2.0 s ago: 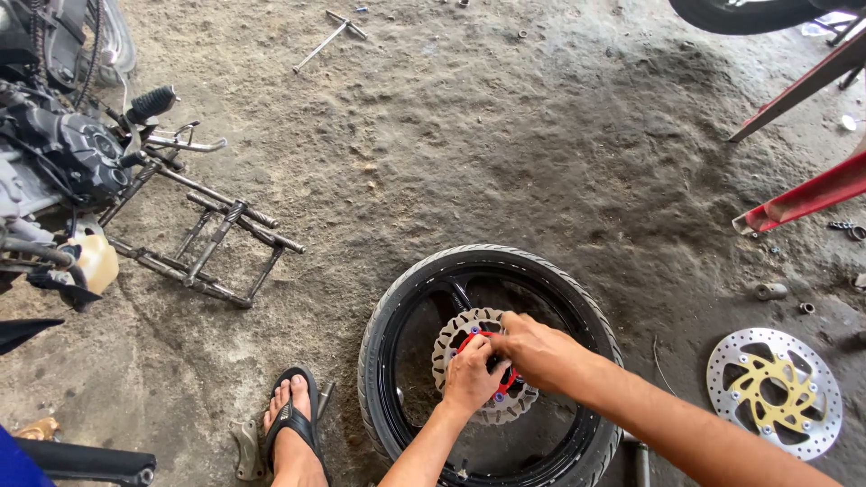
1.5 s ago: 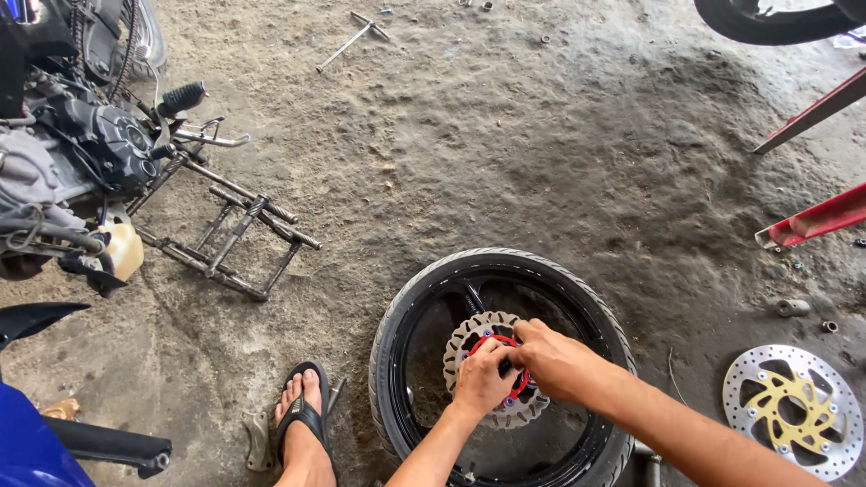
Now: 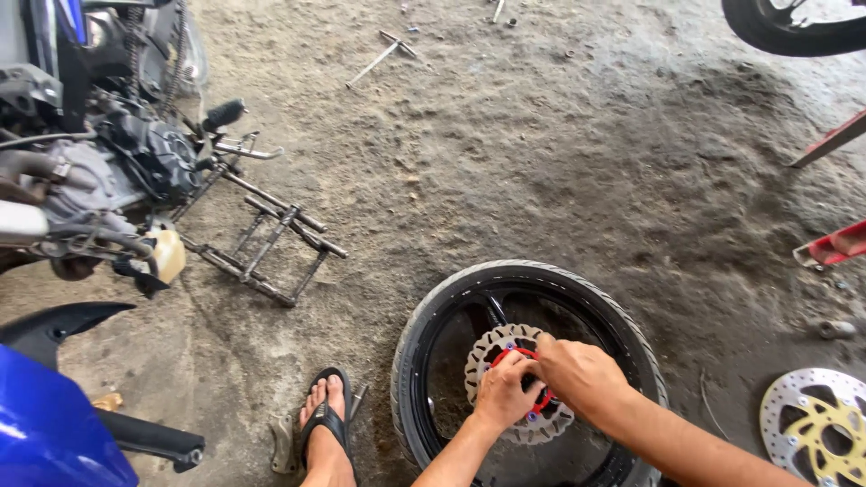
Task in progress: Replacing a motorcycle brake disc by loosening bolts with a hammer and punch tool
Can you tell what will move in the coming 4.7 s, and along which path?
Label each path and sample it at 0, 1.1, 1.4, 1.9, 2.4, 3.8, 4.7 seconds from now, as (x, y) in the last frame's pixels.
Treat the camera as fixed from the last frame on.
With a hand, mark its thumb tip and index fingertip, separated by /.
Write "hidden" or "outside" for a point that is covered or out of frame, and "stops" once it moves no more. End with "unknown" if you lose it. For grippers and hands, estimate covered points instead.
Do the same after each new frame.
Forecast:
steel punch tool: (539, 357) (538, 357) (537, 358) (534, 358) (539, 362) (539, 360) (522, 384)
left hand: (536, 383)/(538, 372) (534, 385)/(538, 377) (539, 383)/(540, 375) (541, 386)/(541, 376) (540, 385)/(540, 379) (509, 372)/(517, 365) (519, 406)/(529, 395)
right hand: (549, 372)/(551, 368) (535, 374)/(550, 368) (544, 375)/(548, 369) (543, 374)/(550, 371) (553, 381)/(538, 379) (543, 376)/(549, 367) (532, 407)/(537, 398)

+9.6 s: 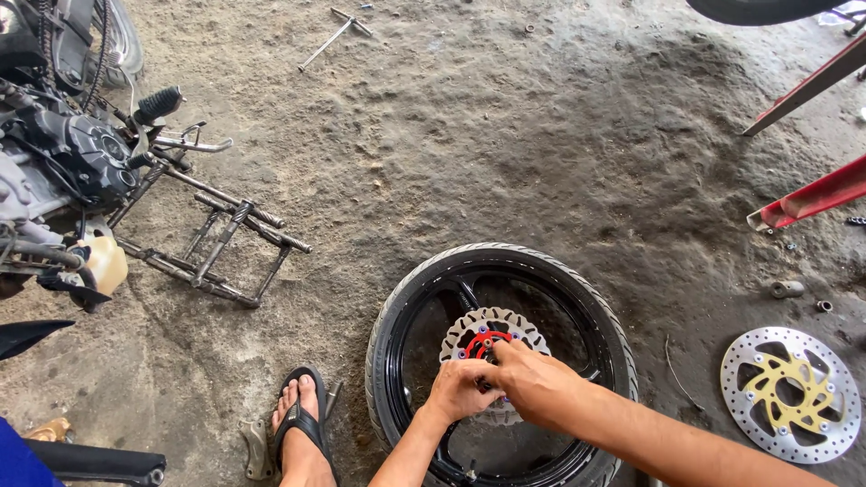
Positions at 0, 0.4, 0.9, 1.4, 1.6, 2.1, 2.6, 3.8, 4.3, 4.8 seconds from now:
steel punch tool: (491, 368) (496, 368) (493, 362) (498, 339) (498, 333) (491, 335) (482, 340) stops
left hand: (496, 387)/(499, 376) (498, 391)/(502, 375) (499, 389)/(497, 377) (464, 359)/(473, 360) (451, 329)/(459, 341) (484, 350)/(487, 337) (482, 352)/(484, 352) (484, 350)/(484, 349) (492, 350)/(488, 348) (491, 347)/(484, 331)
right hand: (509, 384)/(493, 369) (510, 377)/(510, 369) (498, 366)/(510, 366) (500, 342)/(513, 333) (499, 337)/(514, 332) (494, 342)/(509, 335) (486, 336)/(494, 330) (486, 327)/(492, 327) (488, 341)/(483, 339) (490, 336)/(486, 337)

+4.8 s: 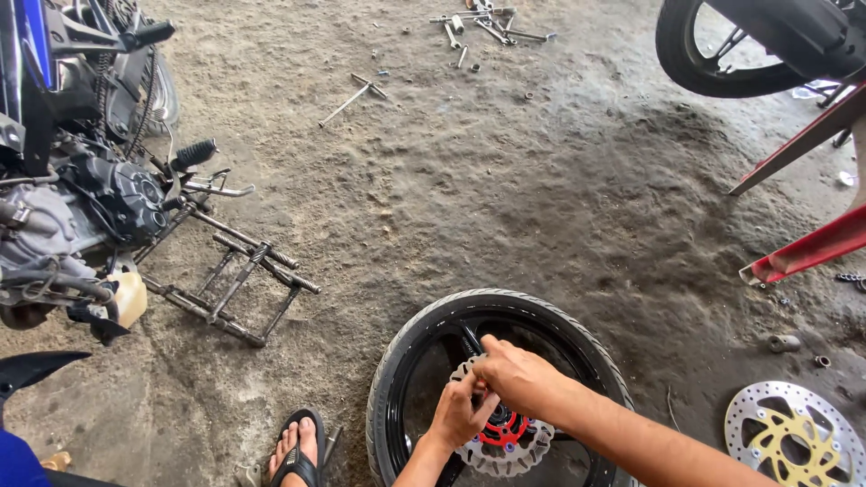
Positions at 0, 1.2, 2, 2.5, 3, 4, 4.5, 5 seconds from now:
steel punch tool: (482, 383) (482, 384) (482, 381) (482, 381) (482, 382) (685, 429) (708, 462) outside
handful of small bolts: hidden hidden hidden hidden hidden (447, 409) (349, 392) (336, 410)
left hand: (495, 396)/(488, 379) (483, 399)/(478, 394) (482, 397)/(476, 399) (483, 396)/(473, 400) (479, 399)/(482, 389) (446, 389)/(455, 393) (344, 373)/(357, 372) (409, 373)/(398, 360)
right hand: (495, 384)/(490, 384) (494, 386)/(490, 388) (482, 382)/(489, 375) (496, 386)/(485, 394) (493, 389)/(495, 390) (705, 431)/(704, 422) unknown

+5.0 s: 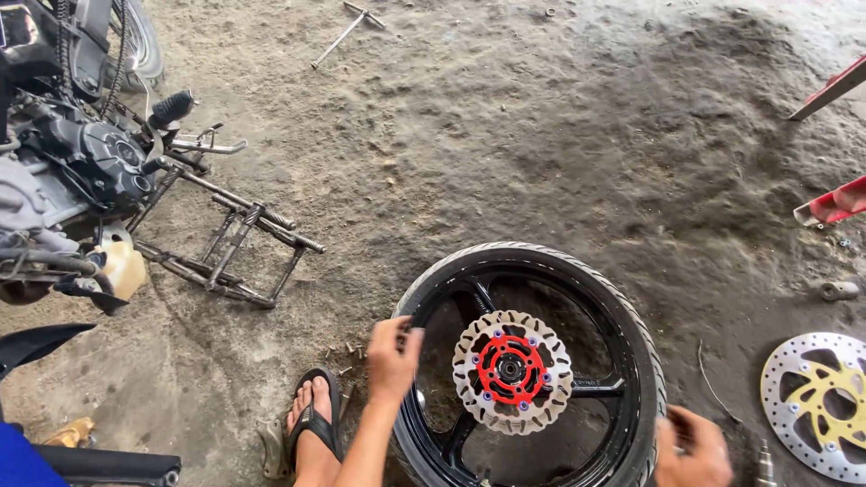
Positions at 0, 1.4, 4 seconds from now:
wavy brake disc with red centre: (511, 371) (563, 373) (339, 461)
drilled brake disc with gold centre: (832, 403) (832, 403) (429, 403)
left hand: (417, 331)/(405, 317) (515, 334)/(526, 340) (154, 392)/(207, 426)

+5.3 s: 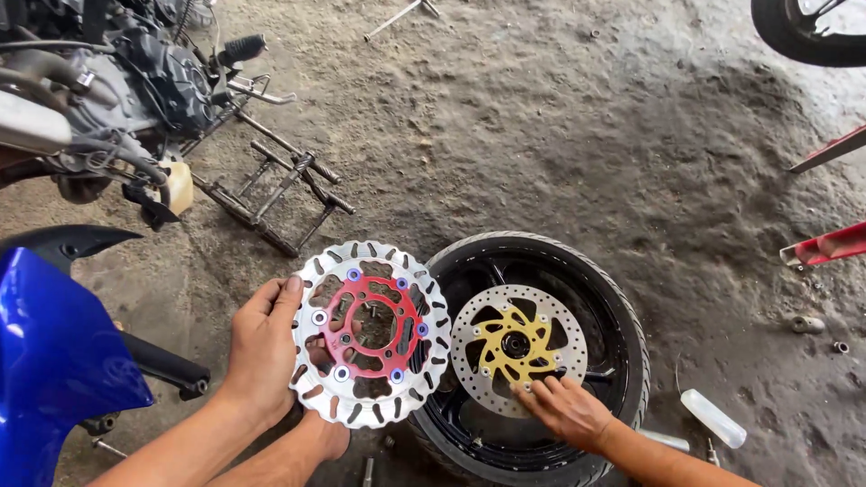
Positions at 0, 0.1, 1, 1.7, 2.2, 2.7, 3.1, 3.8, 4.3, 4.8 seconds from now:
wavy brake disc with red centre: (371, 331) (373, 332) (373, 338) (383, 345) (373, 329) (361, 298) (368, 287) (375, 277) stops
left hand: (292, 282)/(313, 294) (295, 283)/(313, 292) (303, 287)/(319, 294) (316, 293)/(333, 302) (328, 290)/(338, 301) (316, 298)/(325, 306) (341, 291)/(336, 287) (475, 310)/(465, 323) (471, 315)/(460, 328) (469, 314)/(460, 326)
right hand: (543, 407)/(516, 380) (554, 403)/(517, 379) (541, 406)/(515, 378) (551, 382)/(535, 354) (591, 358)/(602, 340) (564, 352)/(576, 346) (558, 334)/(559, 342) (561, 335)/(563, 355) (554, 319)/(564, 341) (553, 316)/(563, 339)

